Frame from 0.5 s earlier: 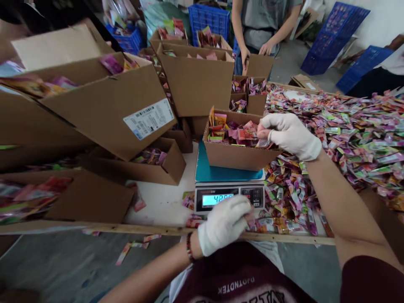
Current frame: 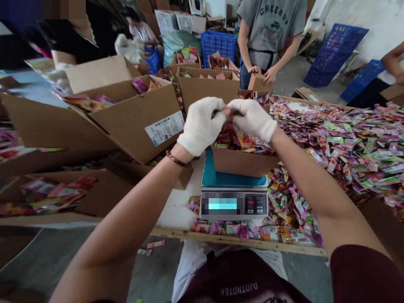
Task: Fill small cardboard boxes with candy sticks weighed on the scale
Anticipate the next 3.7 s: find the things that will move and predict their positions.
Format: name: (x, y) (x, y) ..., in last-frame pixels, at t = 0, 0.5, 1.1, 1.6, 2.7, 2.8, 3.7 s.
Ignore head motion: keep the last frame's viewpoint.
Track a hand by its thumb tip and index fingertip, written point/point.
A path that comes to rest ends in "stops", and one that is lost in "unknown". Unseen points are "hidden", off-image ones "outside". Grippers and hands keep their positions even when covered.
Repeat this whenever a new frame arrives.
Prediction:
red candy stick packet: hidden hidden (251, 118) (251, 136) hidden hidden hidden
left hand: (226, 113)/(224, 119) (227, 128)/(220, 128) (246, 126)/(241, 128) (234, 130)/(233, 132) (226, 134)/(224, 137) (220, 137)/(219, 139) (214, 141)/(214, 141)

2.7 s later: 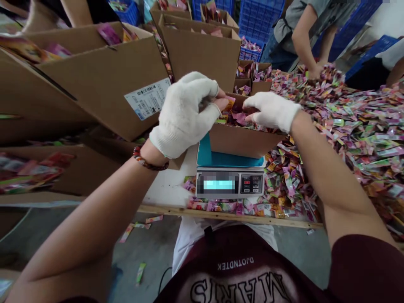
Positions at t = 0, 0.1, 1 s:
left hand: (226, 104)/(223, 108) (218, 107)/(217, 110) (211, 112)/(211, 113)

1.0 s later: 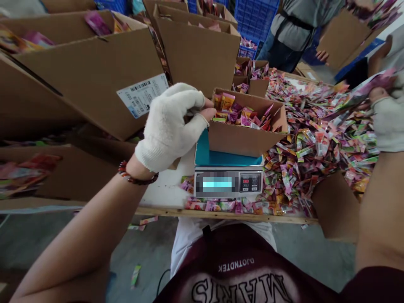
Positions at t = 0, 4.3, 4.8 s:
left hand: (212, 110)/(212, 111) (179, 149)/(172, 121) (157, 163)/(158, 145)

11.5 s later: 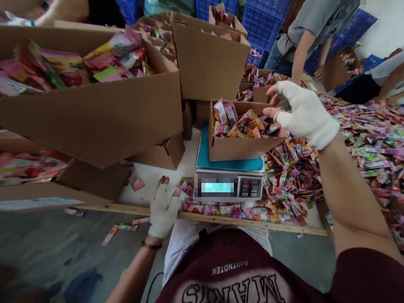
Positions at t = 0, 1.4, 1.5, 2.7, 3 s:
small open cardboard candy box: (245, 133) (245, 131) (245, 131) outside hidden
left hand: (179, 190)/(171, 178) (180, 192)/(180, 184) (178, 191)/(178, 184) unknown

